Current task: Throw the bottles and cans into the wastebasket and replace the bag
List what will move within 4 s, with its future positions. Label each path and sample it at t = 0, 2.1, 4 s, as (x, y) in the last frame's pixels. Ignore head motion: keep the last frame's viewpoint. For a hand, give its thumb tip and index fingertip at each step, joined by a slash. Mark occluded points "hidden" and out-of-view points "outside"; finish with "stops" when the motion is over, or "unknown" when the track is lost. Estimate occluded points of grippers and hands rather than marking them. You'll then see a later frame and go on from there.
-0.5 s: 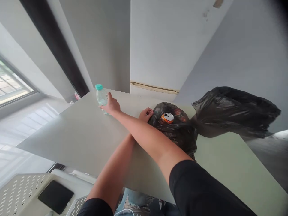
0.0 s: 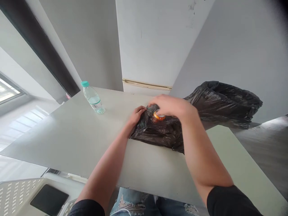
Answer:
orange soda can: (159, 116) (111, 109) hidden
clear plastic bottle with teal cap: hidden (146, 128) (82, 122)
loose black plastic bag: (158, 130) (159, 119) hidden
right hand: (157, 114)/(149, 110) (145, 143)/(150, 148) (75, 110)/(82, 106)

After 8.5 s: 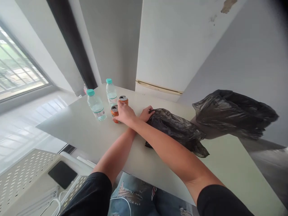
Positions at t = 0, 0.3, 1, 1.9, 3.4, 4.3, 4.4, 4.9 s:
loose black plastic bag: (176, 130) (171, 131) (167, 138) (165, 148) (166, 157) (166, 152) (165, 150) (163, 148)
right hand: (113, 120)/(116, 106) (160, 122)/(160, 120) (190, 143)/(182, 135) (181, 137)/(176, 126) (203, 175)/(193, 172) (189, 149)/(183, 139) (175, 156)/(172, 141) (173, 160)/(170, 143)

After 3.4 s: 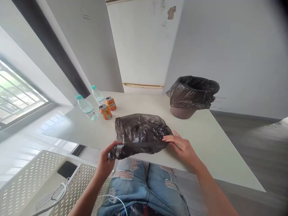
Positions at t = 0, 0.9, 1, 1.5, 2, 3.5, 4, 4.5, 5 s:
loose black plastic bag: (140, 135) (143, 133) (144, 133) (144, 133) (140, 133) (136, 139) (137, 147) (133, 135) (131, 132)
left hand: (118, 150)/(122, 146) (140, 130)/(139, 120) (145, 136)/(144, 125) (135, 137)/(133, 126) (156, 136)/(156, 126) (152, 168)/(155, 149) (133, 162)/(143, 151) (124, 144)/(119, 137) (133, 142)/(132, 132)
right hand: (170, 143)/(164, 143) (158, 126)/(157, 121) (149, 134)/(149, 125) (151, 139)/(151, 127) (161, 133)/(158, 125) (161, 170)/(158, 163) (155, 166)/(147, 165) (133, 125)/(138, 127) (133, 138)/(130, 129)

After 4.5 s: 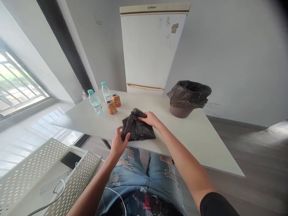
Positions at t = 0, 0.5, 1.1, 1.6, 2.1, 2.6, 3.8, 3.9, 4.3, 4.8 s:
loose black plastic bag: (137, 127) (135, 125) (136, 128) (136, 133) (137, 130) (137, 131) (132, 131) (137, 130) (138, 131) (137, 134)
left hand: (130, 134)/(125, 128) (136, 133)/(136, 125) (131, 139)/(131, 133) (124, 141)/(128, 140) (130, 123)/(129, 120) (141, 133)/(140, 124) (120, 128)/(120, 123) (118, 128)/(119, 126) (109, 133)/(114, 133) (121, 139)/(126, 134)
right hand: (137, 118)/(142, 121) (137, 130)/(134, 123) (141, 138)/(140, 129) (147, 143)/(146, 144) (144, 123)/(145, 123) (141, 129)/(139, 123) (139, 130)/(138, 125) (128, 137)/(130, 129) (131, 147)/(126, 140) (132, 149)/(127, 137)

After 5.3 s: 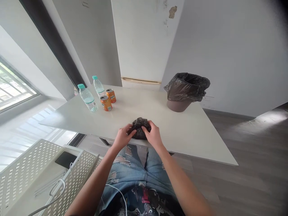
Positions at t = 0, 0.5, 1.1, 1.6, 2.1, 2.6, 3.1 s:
loose black plastic bag: (140, 128) (139, 125) (140, 127) (138, 125) (140, 127) (142, 128) (145, 123)
left hand: (136, 130)/(134, 128) (137, 131)/(140, 125) (135, 129)/(137, 128) (140, 131)/(142, 123) (142, 130)/(143, 121) (142, 134)/(144, 122) (138, 126)/(137, 113)
right hand: (143, 126)/(143, 123) (139, 133)/(137, 123) (144, 129)/(142, 126) (140, 124)/(137, 119) (143, 127)/(143, 120) (140, 128)/(143, 120) (150, 128)/(146, 122)

